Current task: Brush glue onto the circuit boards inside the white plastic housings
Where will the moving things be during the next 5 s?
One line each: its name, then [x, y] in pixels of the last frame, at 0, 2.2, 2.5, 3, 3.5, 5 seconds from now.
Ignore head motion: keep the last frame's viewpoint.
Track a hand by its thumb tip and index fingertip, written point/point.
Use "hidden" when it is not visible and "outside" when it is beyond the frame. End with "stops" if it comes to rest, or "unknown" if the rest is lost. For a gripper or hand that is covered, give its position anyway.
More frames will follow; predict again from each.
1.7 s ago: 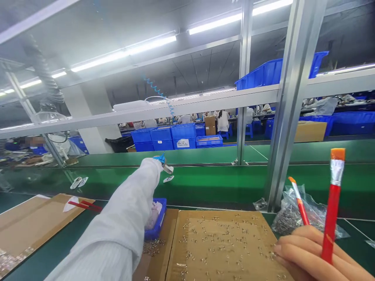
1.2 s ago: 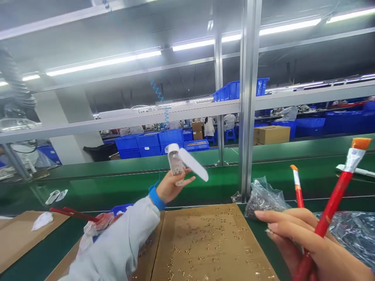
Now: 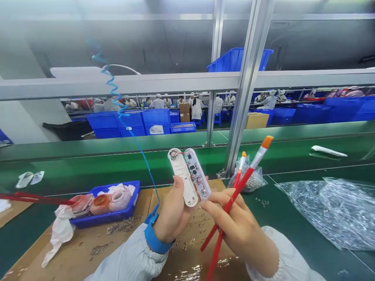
pair of red-handled brushes: [227, 209] hidden [252, 210] [254, 210] [259, 208] [251, 216]
white plastic housing with circuit board: [189, 176] [189, 166] [191, 169] [190, 167] [186, 166] [179, 169]
left hand: [177, 173]/[194, 167] [187, 181]/[184, 174] [183, 187]/[186, 178] [186, 180]/[184, 174] [191, 179]/[190, 175] [197, 189]/[193, 174]

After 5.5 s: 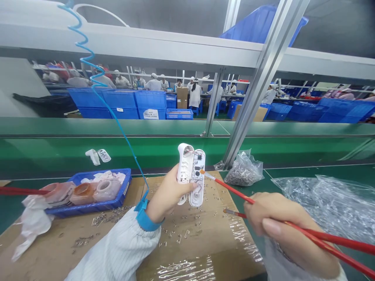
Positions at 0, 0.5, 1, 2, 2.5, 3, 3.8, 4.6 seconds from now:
pair of red-handled brushes: [281, 224] [263, 221] [265, 211] [314, 193] [340, 183] [264, 198] [212, 229] [197, 221]
white plastic housing with circuit board: [192, 174] [189, 173] [193, 173] [182, 162] [183, 158] stops
white plastic housing with circuit board: [98, 156] [98, 156] [98, 156] [98, 156] [135, 145] [151, 140] [148, 155] [129, 158]
left hand: [198, 185]/[195, 169] [198, 184]/[193, 167] [199, 185]/[193, 165] [187, 162]/[187, 157] unknown
right hand: [267, 222]/[270, 242] [230, 216]/[247, 232] [231, 210]/[248, 225] unknown

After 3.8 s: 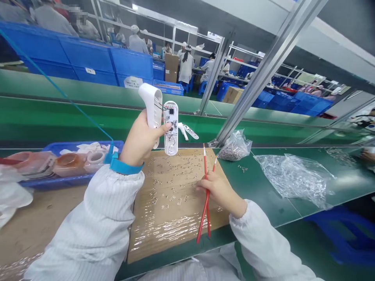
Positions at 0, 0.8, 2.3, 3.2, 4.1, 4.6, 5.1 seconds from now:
pair of red-handled brushes: [207, 194] [194, 188] [183, 167] [182, 171] [311, 168] [300, 168] [292, 184]
white plastic housing with circuit board: [161, 121] [143, 120] [147, 130] [142, 129] [204, 129] [204, 143] [198, 139]
left hand: [174, 124]/[165, 113] [166, 120]/[162, 110] [170, 128]/[150, 116] [165, 126]/[150, 117] [195, 146]/[191, 139] [198, 151]/[190, 148] [194, 147]/[185, 140]
right hand: [197, 187]/[197, 188] [187, 179]/[188, 182] [179, 150]/[175, 150] [177, 156]/[173, 153] [333, 170]/[295, 170] [298, 168]/[273, 173] [305, 199]/[289, 209]

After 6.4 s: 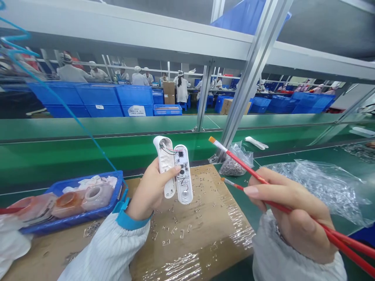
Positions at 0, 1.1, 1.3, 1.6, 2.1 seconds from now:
pair of red-handled brushes: [287, 208] [254, 222] [251, 219] [261, 215] [261, 215]
right hand: [297, 214]/[250, 192] [226, 212]/[229, 221] [226, 211]/[233, 221] [231, 207]/[238, 217] [229, 203]/[237, 216]

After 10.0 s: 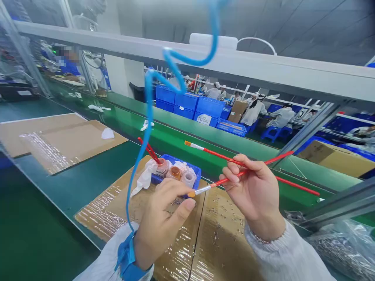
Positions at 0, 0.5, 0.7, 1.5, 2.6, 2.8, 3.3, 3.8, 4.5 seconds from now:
pair of red-handled brushes: [249, 168] [243, 166] [239, 159] [180, 161] [196, 155] [196, 155] [190, 157] [183, 161] [182, 158]
left hand: [193, 198]/[196, 198] [183, 201]/[184, 187] [161, 191]/[158, 199] [158, 194]/[154, 208] stops
right hand: [245, 161]/[241, 162] [238, 160]/[234, 161] [222, 152]/[221, 151] [171, 159]/[170, 161] [184, 150]/[182, 153] [185, 150]/[183, 153] [180, 150]/[179, 154] [172, 160]/[171, 160] [173, 154]/[171, 157]

